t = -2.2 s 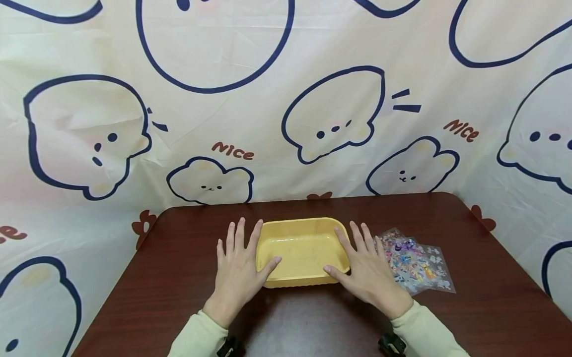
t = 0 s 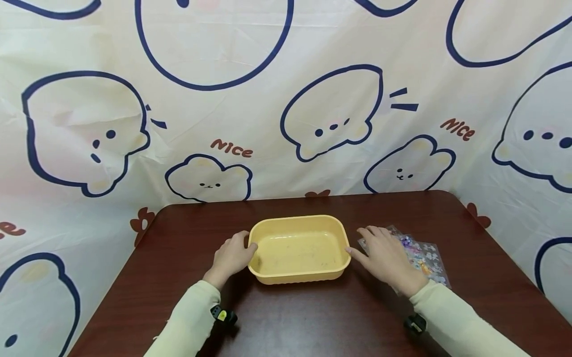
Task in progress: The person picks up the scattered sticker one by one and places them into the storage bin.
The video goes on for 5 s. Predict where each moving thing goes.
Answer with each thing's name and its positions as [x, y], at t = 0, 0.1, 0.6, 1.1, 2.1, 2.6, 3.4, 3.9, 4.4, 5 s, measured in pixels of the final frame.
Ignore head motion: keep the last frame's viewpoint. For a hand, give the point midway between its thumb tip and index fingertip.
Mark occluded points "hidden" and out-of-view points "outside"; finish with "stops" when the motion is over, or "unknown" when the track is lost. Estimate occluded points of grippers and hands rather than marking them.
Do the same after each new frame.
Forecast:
right hand: [348, 239] [350, 240] [364, 238] [380, 237] [397, 252] [397, 250] [402, 249] [405, 245] [410, 239] [411, 242]

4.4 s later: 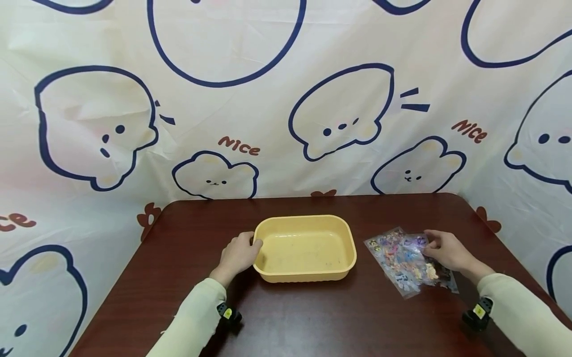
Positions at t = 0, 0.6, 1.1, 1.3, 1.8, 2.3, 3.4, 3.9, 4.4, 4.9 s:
clear sticker sheet with purple figure: [408, 256] [410, 249] [408, 236] [404, 232] [390, 224] [375, 225] [344, 238] [328, 240] [317, 243] [311, 248]
right hand: [418, 241] [418, 244] [420, 231] [418, 227] [403, 222] [387, 222] [352, 231] [337, 233] [324, 235] [316, 242]

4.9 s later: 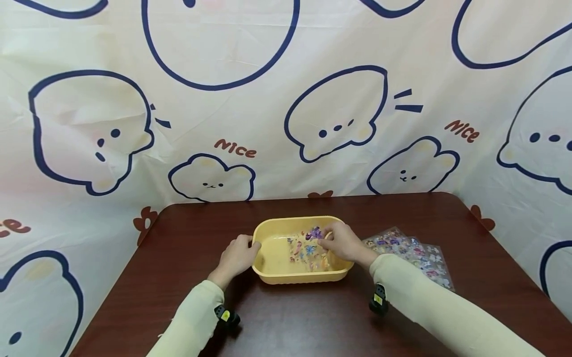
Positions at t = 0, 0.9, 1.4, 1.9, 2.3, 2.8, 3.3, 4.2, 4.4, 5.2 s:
clear sticker sheet with purple figure: [308, 249] [302, 254] [302, 253] [296, 254] stops
right hand: [313, 243] [312, 256] [316, 254] [311, 252] [309, 248] [318, 244] [328, 245] [348, 237] [352, 236] [368, 235]

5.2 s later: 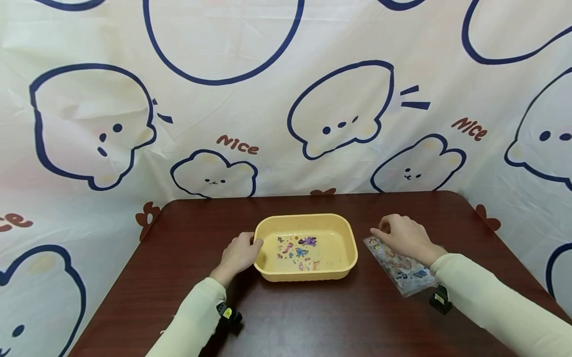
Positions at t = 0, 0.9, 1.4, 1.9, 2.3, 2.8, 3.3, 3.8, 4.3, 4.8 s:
right hand: [370, 234] [404, 241] [413, 250] [414, 253] [414, 254] [413, 255] [414, 255] [412, 264] stops

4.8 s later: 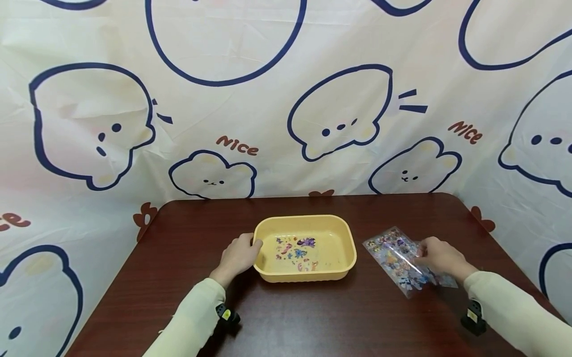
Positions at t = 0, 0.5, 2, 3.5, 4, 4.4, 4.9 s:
clear sticker sheet with colorful cartoons: [399, 259] [400, 254] [395, 266] [387, 229] [370, 227] [355, 230] [331, 238]
right hand: [411, 262] [410, 249] [402, 249] [401, 224] [381, 222] [364, 226] [340, 231]

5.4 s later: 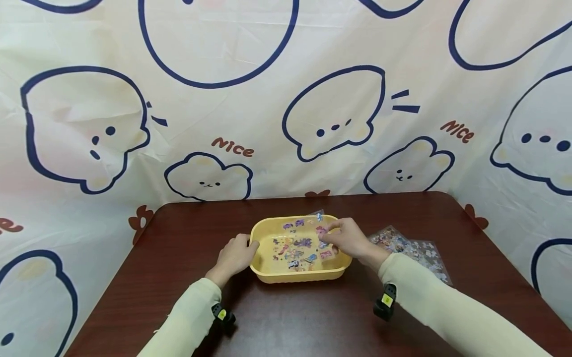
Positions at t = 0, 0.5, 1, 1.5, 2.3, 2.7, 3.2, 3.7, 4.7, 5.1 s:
clear sticker sheet with colorful cartoons: [308, 243] [297, 248] [293, 251] [290, 254] stops
right hand: [315, 236] [301, 244] [300, 252] [299, 255] [306, 243] [322, 233] [343, 232] [365, 230] [390, 232] [401, 243]

